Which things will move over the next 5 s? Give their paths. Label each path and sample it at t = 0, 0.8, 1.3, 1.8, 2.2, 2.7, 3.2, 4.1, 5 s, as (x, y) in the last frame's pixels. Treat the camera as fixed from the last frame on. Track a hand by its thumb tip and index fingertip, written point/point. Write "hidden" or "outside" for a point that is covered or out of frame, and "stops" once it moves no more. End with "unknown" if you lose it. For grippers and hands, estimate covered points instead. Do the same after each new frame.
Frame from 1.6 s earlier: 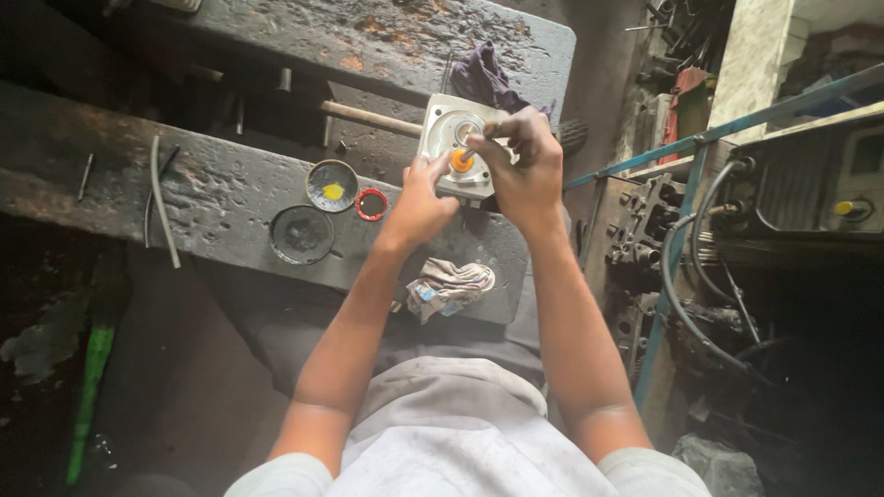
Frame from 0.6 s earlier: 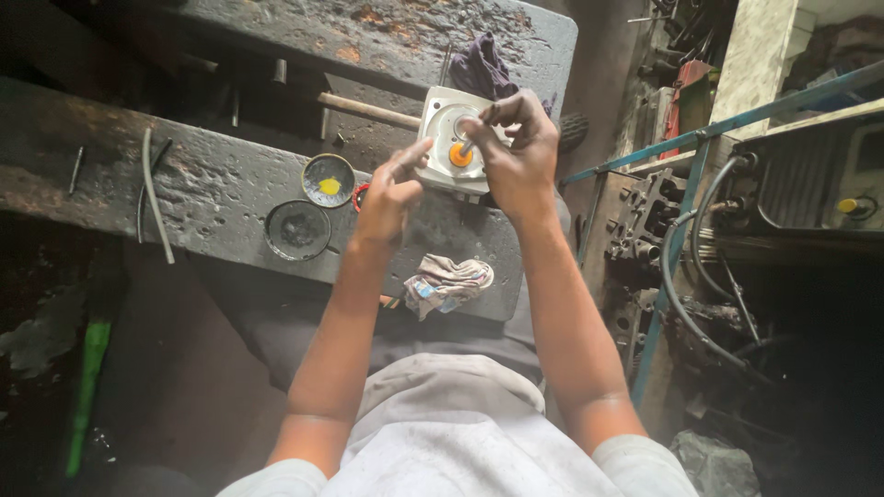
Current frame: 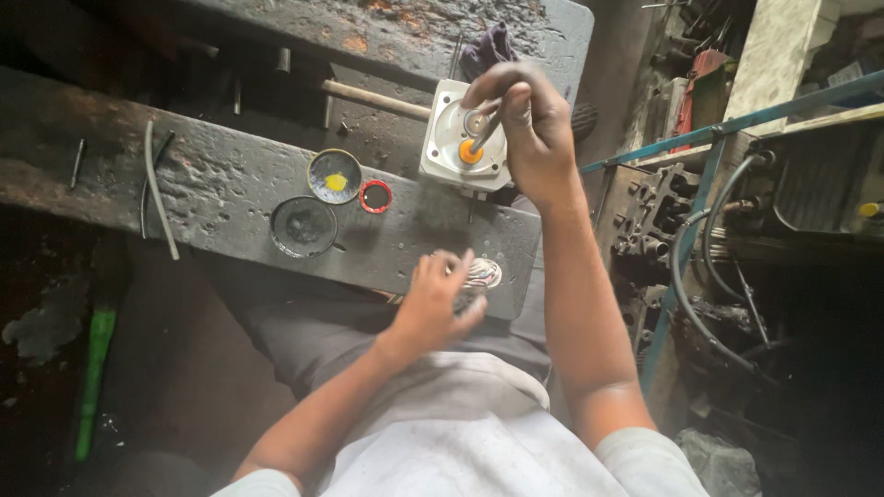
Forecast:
dirty white rag: (475, 277) (465, 279) (468, 274) (466, 274) (467, 274) (466, 276) (466, 275) (469, 275) (431, 276)
left hand: (479, 305)/(469, 253) (467, 290)/(457, 281) (455, 292)/(462, 269) (450, 284)/(444, 277) (455, 286)/(447, 277) (457, 286)/(443, 273) (456, 287)/(445, 273) (459, 292)/(446, 275) outside
right hand: (501, 91)/(492, 110) (538, 82)/(524, 127) (509, 97)/(494, 117) (481, 133)/(501, 102) (476, 140)/(496, 105) (476, 142)/(499, 111) (472, 142)/(492, 127) (475, 140)/(502, 119) outside

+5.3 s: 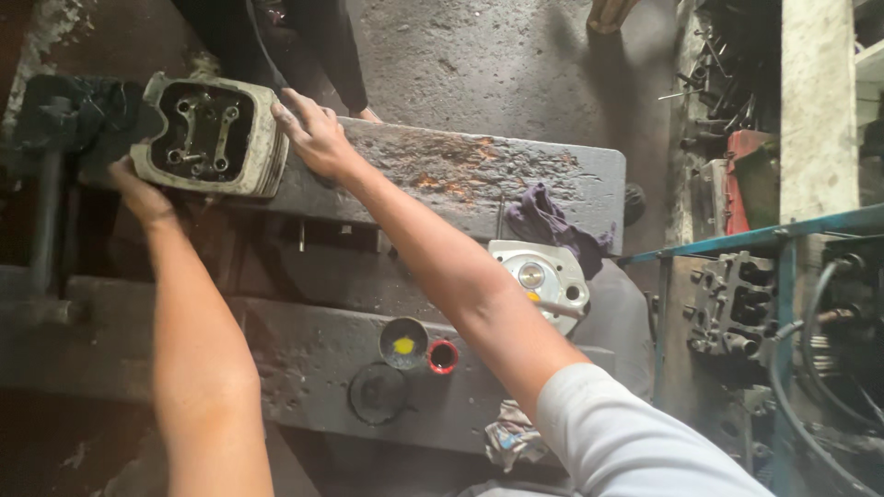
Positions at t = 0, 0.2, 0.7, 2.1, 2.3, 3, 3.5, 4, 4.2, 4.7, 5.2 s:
left hand: (106, 151)/(140, 130) (100, 150)/(127, 128) (93, 145)/(120, 122) (101, 159)/(130, 146) (104, 158)/(133, 145) (109, 162)/(137, 152) (111, 166)/(138, 155) (116, 164)/(142, 155) stops
right hand: (271, 111)/(283, 84) (268, 115)/(274, 88) (265, 114)/(276, 90) (278, 113)/(289, 91) (278, 114)/(288, 92) (274, 109)/(285, 87) (269, 109)/(277, 86) (282, 116)/(280, 103) stops

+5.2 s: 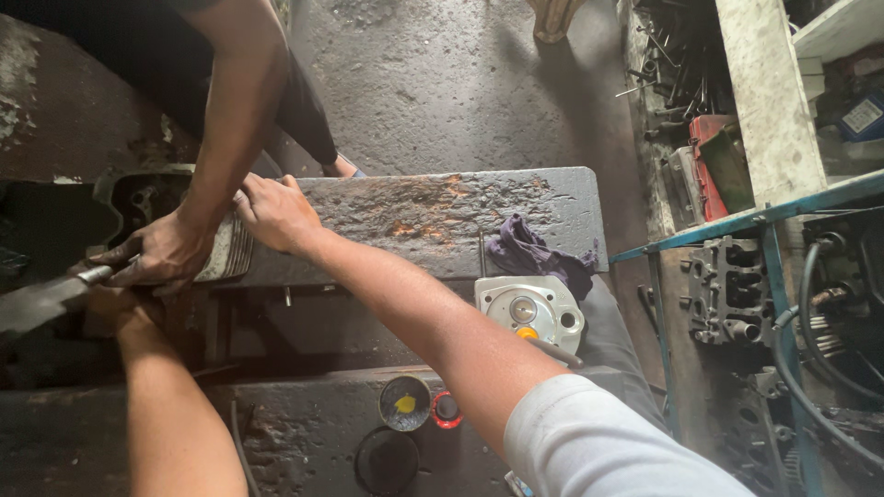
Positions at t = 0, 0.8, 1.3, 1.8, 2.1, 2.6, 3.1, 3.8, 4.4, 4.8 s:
left hand: (75, 263)/(102, 250) (40, 247)/(74, 236) (71, 272)/(110, 247) (73, 272)/(116, 243) (67, 266)/(112, 241) (59, 265)/(103, 236) (71, 268)/(112, 241) (79, 262)/(113, 234) stops
right hand: (236, 194)/(235, 181) (232, 191)/(229, 167) (233, 189)/(230, 166) (231, 188)/(230, 164) (230, 188)/(230, 163) (232, 187)/(236, 161) (232, 184)/(234, 158) (233, 182)/(234, 156) (235, 185)/(237, 159) (235, 185)/(242, 159)

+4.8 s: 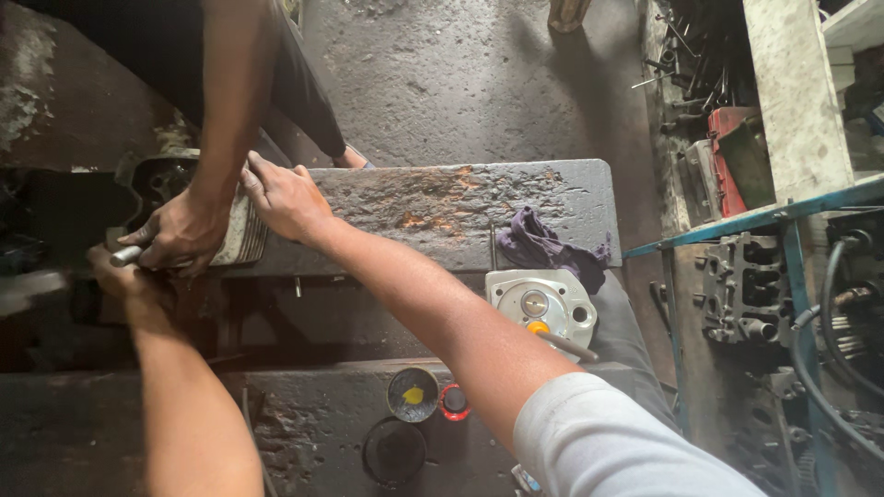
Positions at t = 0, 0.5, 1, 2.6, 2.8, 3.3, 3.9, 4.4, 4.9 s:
dirty white rag: (526, 479) (526, 479) (526, 479) (526, 479) (526, 479) (526, 479) (521, 396) (546, 390) (510, 392)
left hand: (90, 246)/(123, 225) (88, 249)/(123, 231) (93, 251)/(132, 229) (95, 236)/(116, 203) (91, 234)/(115, 202) (87, 232)/(110, 209) (290, 392)/(286, 396) (559, 417)/(543, 407) (480, 397)/(497, 380)
right hand: (244, 174)/(250, 148) (243, 174)/(250, 148) (244, 172)/(248, 145) (242, 170)/(251, 147) (240, 173)/(250, 148) (244, 188)/(244, 142) (560, 441)/(555, 422) (622, 437)/(618, 389) outside

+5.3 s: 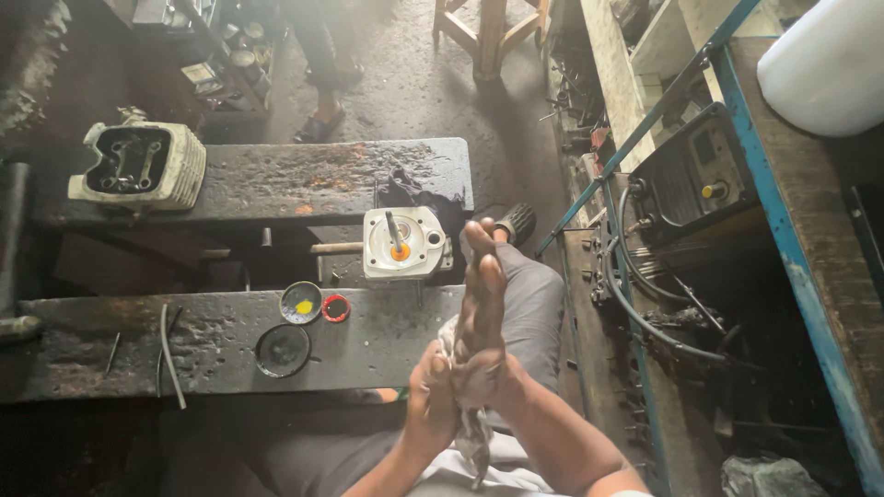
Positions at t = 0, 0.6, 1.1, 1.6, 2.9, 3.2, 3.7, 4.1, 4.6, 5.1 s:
dirty white rag: (459, 380) (391, 314) (441, 328) (369, 343) (424, 335) (425, 349) (389, 338) (393, 342) (394, 356) (401, 351)
left hand: (431, 357)/(456, 353) (349, 319)/(400, 307) (412, 352)/(406, 325) (352, 316)/(372, 296) (384, 325)/(416, 324) (425, 360)/(432, 339) (384, 337)/(382, 316) (373, 325)/(394, 315) (430, 364)/(440, 344) (420, 375)/(432, 336)
right hand: (490, 356)/(482, 263) (390, 375)/(390, 337) (446, 294)/(439, 304) (397, 382)/(393, 355) (417, 374)/(396, 338) (429, 343)/(427, 326) (412, 355)/(397, 315) (408, 342)/(412, 325) (388, 230)/(382, 213) (388, 232)/(404, 223)

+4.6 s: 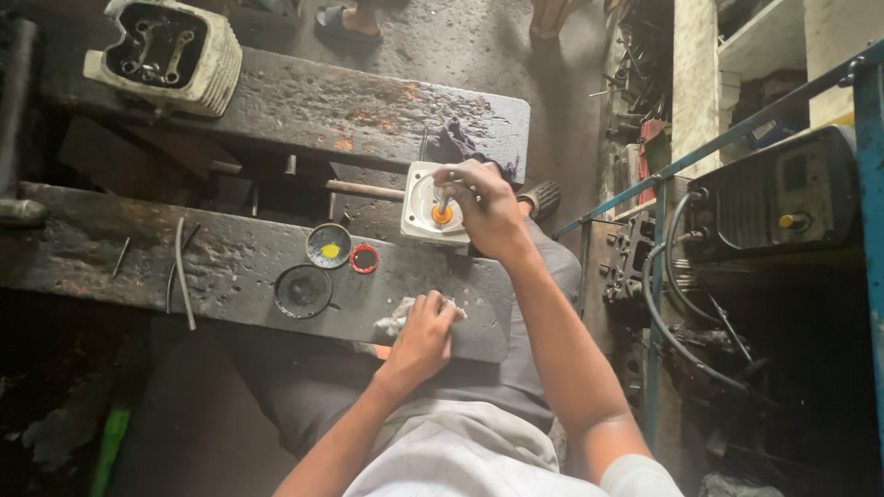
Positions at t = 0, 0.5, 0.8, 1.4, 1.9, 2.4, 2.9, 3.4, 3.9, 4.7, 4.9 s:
valve lapping stick with orange suction cup: (443, 199) (451, 197) (444, 196) (457, 176) (456, 190) (453, 192) (451, 199) (449, 206) (450, 202) stops
dirty white rag: (412, 318) (421, 314) (435, 316) stops
left hand: (445, 332)/(459, 314) (433, 340)/(454, 305) (448, 339)/(446, 305) (443, 185)/(420, 148) (301, 174)/(323, 151) (321, 164)/(350, 139) (446, 97)/(460, 53) (414, 76)/(454, 64) (418, 180)/(434, 126) (307, 248)/(325, 220) (301, 236)/(318, 209)
right hand: (443, 189)/(441, 169) (440, 191)/(459, 185) (453, 130)/(449, 161) (481, 101)/(448, 149) (486, 104)/(482, 140) (464, 105)/(470, 140) (486, 113)/(464, 107) (467, 155)/(452, 140) (498, 125)/(468, 120) (463, 116)/(437, 139) (457, 102)/(446, 133)

